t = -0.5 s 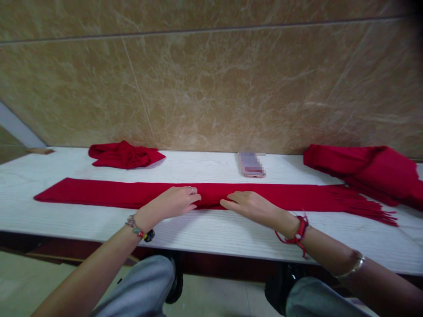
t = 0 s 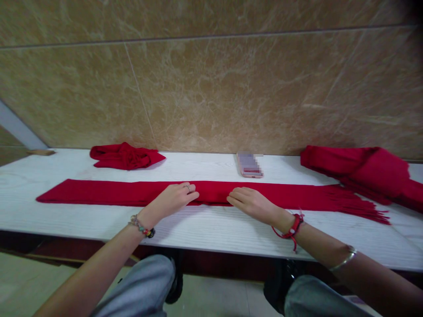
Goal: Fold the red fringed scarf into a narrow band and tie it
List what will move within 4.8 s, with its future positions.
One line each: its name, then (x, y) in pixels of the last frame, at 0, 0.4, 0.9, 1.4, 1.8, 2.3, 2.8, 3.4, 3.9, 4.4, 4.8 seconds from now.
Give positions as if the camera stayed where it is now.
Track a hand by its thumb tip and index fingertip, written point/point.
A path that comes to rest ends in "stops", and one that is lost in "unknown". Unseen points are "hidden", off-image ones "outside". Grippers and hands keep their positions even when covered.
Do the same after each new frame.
left hand: (190, 198)/(195, 200) (182, 200)/(192, 194) (178, 204)/(189, 193) (198, 203)/(206, 191) (201, 200)/(206, 187) (210, 202)/(213, 197) (211, 193)/(215, 192) (198, 190)/(212, 184) (189, 190)/(209, 187) (158, 193)/(184, 188) (219, 193)/(222, 181)
right hand: (233, 203)/(228, 204) (237, 202)/(229, 201) (238, 204)/(230, 202) (219, 211)/(213, 193) (221, 212)/(214, 195) (236, 200)/(228, 198) (238, 197)/(232, 191) (249, 199)/(237, 196) (249, 201)/(237, 198) (251, 204)/(238, 199) (235, 210)/(230, 189)

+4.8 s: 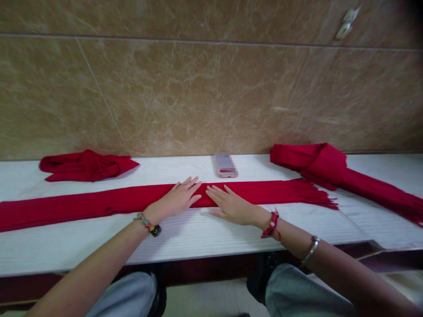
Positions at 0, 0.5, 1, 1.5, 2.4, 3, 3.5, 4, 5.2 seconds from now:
long red fringed scarf: (186, 195) (186, 195) (186, 195) (186, 195) (186, 195) (186, 195) (186, 195) (186, 195) (178, 200)
left hand: (195, 198)/(198, 185) (197, 199)/(200, 187) (217, 205)/(216, 188) (183, 208)/(183, 186) (57, 224)/(70, 207) (57, 212)/(67, 200) (31, 211)/(29, 201) unknown
right hand: (211, 213)/(205, 192) (268, 204)/(262, 192) (271, 195)/(264, 190) (219, 192)/(214, 181) (151, 221)/(146, 206) (119, 224)/(109, 218) (91, 227)/(86, 212) (90, 230)/(83, 217) (67, 225)/(76, 225)

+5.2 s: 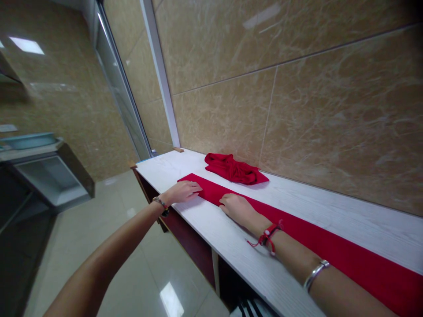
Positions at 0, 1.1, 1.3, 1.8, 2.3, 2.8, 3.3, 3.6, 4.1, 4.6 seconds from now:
left hand: (198, 194)/(202, 192) (201, 190)/(201, 191) (201, 189)/(201, 190) (199, 196)/(201, 197) (204, 193)/(207, 186) (218, 203)/(222, 190) (228, 213)/(237, 203) (250, 226)/(258, 212) (287, 237)/(289, 231) (277, 222)/(288, 226)
right hand: (222, 205)/(222, 207) (221, 201)/(222, 203) (224, 200)/(223, 201) (225, 210)/(223, 211) (224, 214)/(223, 199) (252, 222)/(243, 207) (276, 234)/(257, 219) (321, 265)/(302, 236) (348, 269)/(323, 248) (346, 266)/(335, 262)

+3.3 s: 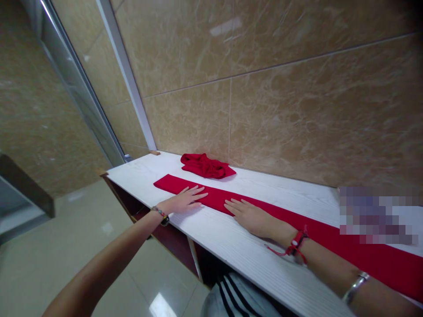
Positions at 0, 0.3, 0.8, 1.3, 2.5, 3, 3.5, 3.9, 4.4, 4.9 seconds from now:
left hand: (202, 206)/(210, 196) (219, 213)/(226, 201) (245, 215)/(248, 211) (239, 206)/(247, 208) (245, 211)/(249, 202) (260, 221)/(260, 205) (256, 217)/(255, 203) (352, 248)/(338, 223) (344, 247)/(328, 221) (320, 243)/(324, 235)
right hand: (239, 216)/(225, 207) (268, 231)/(257, 213) (283, 229)/(270, 219) (281, 227)/(276, 227) (290, 243)/(276, 221) (274, 240)/(267, 217) (370, 283)/(352, 245) (371, 262)/(361, 232) outside (380, 271)/(368, 262)

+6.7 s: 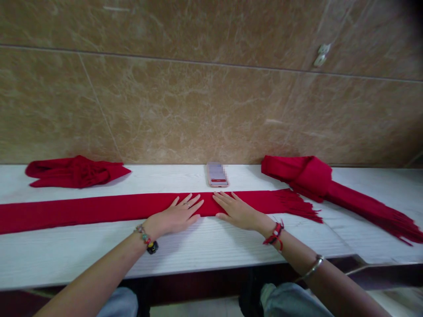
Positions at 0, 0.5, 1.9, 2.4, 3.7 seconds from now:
left hand: (200, 216)/(204, 202) (214, 227)/(216, 209) (143, 198)/(138, 198) (144, 196)/(137, 198) (165, 204)/(170, 199)
right hand: (216, 216)/(212, 197) (265, 205)/(259, 195) (247, 198)/(246, 194) (249, 200)/(245, 195) (204, 200)/(201, 199)

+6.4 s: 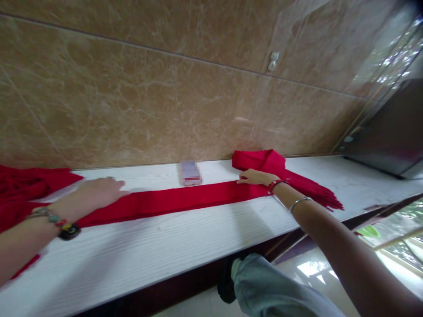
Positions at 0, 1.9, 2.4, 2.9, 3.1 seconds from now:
long red fringed scarf: (145, 203) (109, 225) stops
right hand: (237, 183)/(241, 183) (117, 238)/(103, 228) (88, 254)/(73, 242) (88, 254)/(75, 242) (81, 252)/(72, 243)

